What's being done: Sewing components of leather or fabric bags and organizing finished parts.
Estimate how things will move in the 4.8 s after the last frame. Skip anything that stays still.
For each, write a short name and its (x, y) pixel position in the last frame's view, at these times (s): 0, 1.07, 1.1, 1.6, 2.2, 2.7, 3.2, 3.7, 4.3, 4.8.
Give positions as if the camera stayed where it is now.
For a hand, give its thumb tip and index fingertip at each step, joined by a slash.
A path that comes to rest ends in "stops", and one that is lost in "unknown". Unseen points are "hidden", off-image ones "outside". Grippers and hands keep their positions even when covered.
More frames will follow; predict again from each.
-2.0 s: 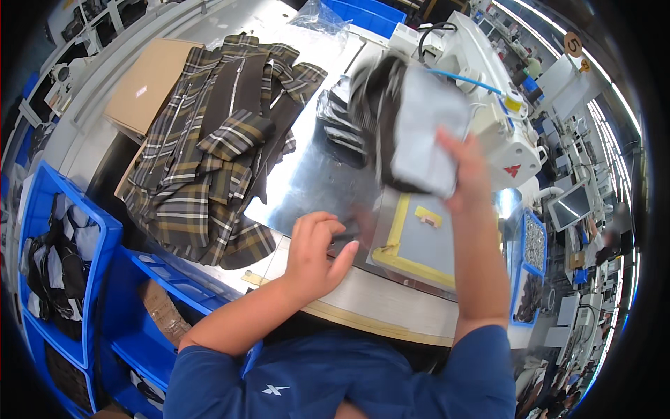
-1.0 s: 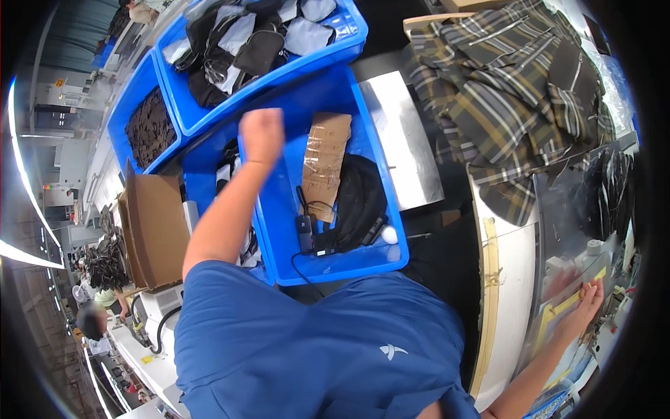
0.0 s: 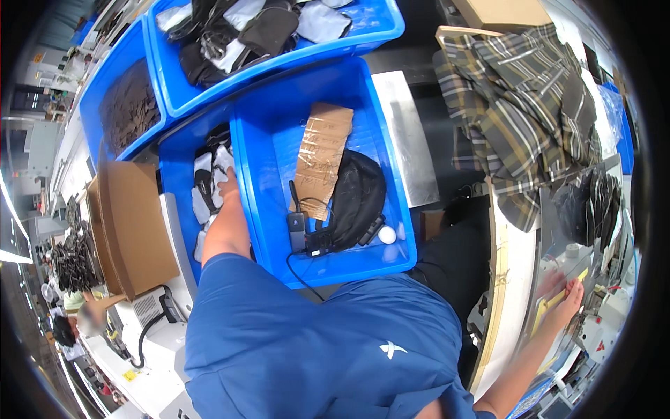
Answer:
bunch of black pouches with grey lining: (215, 178) (204, 156) (202, 153) (188, 77) (550, 335) (534, 339) (522, 352) stops
black pouch with grey lining: hidden hidden hidden hidden hidden hidden (576, 371) (587, 350) hidden (570, 365)
small stack of grey-lined pouches: hidden hidden hidden hidden hidden (563, 311) (566, 316) (564, 297) (552, 295) (545, 286)
left hand: (242, 174)/(231, 166) (185, 174)/(188, 162) (180, 170)/(183, 159) (147, 86)/(157, 66) (548, 304)/(561, 316) (534, 313)/(558, 315) (555, 302)/(567, 314) (550, 309)/(558, 310) (562, 284)/(576, 268) (560, 270)/(566, 254)
right hand: (578, 285)/(573, 280) (573, 288)/(567, 285) (573, 288)/(567, 285) (576, 294)/(571, 287) (552, 354)/(548, 333) (526, 354)/(545, 340) (538, 373)/(547, 367) (537, 359)/(553, 348) unknown

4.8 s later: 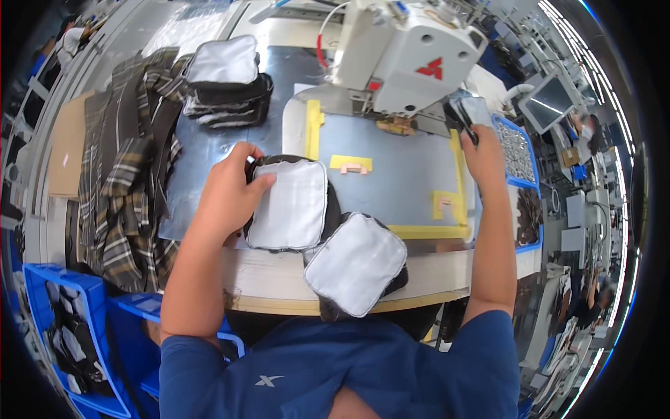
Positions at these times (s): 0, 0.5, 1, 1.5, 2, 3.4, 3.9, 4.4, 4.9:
bunch of black pouches with grey lining: (356, 264) (356, 264) (356, 264) (356, 264) (356, 264) (356, 264) (356, 264) (349, 272) (362, 283)
black pouch with grey lining: hidden (293, 219) (387, 121) (472, 122) (472, 122) (472, 122) hidden hidden hidden
small stack of grey-lined pouches: (290, 203) (263, 154) (263, 151) (309, 174) (327, 171) (531, 95) (477, 112) (466, 119) (466, 119)
left hand: (273, 178)/(258, 163) (224, 134)/(228, 127) (225, 145)/(244, 143) (296, 176)/(282, 168) (295, 164)/(284, 170) (312, 198)/(306, 192) (319, 195)/(312, 188) (325, 197)/(315, 189) (332, 274)/(319, 267)
right hand: (460, 141)/(466, 130) (332, 200)/(335, 170) (382, 148)/(387, 141) (356, 255)/(346, 240) (375, 165)/(380, 155) (545, 110)/(542, 107) (488, 120)/(505, 123) (366, 292)/(369, 253) (403, 308)/(408, 291)

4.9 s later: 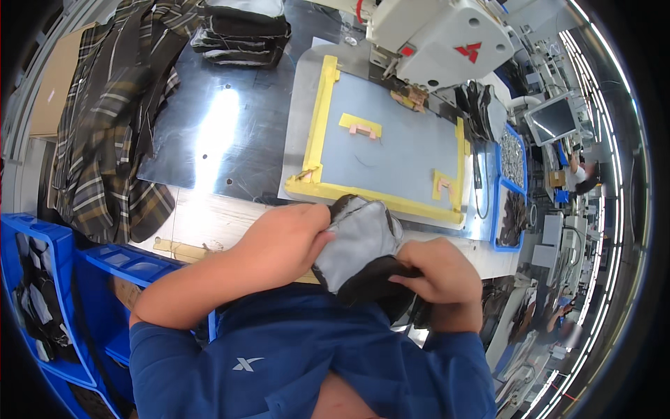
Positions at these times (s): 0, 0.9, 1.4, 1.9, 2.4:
bunch of black pouches with grey lining: (361, 251) (396, 234) (354, 245) (392, 153) (388, 164)
left hand: (327, 239)/(314, 229) (317, 244)/(298, 229) (247, 264)/(245, 258) (156, 389)/(162, 393) (115, 373)/(123, 377)
right hand: (396, 283)/(403, 266) (442, 222)/(425, 198) (382, 242)/(371, 206) (427, 153)/(411, 133) (420, 160)/(403, 129)

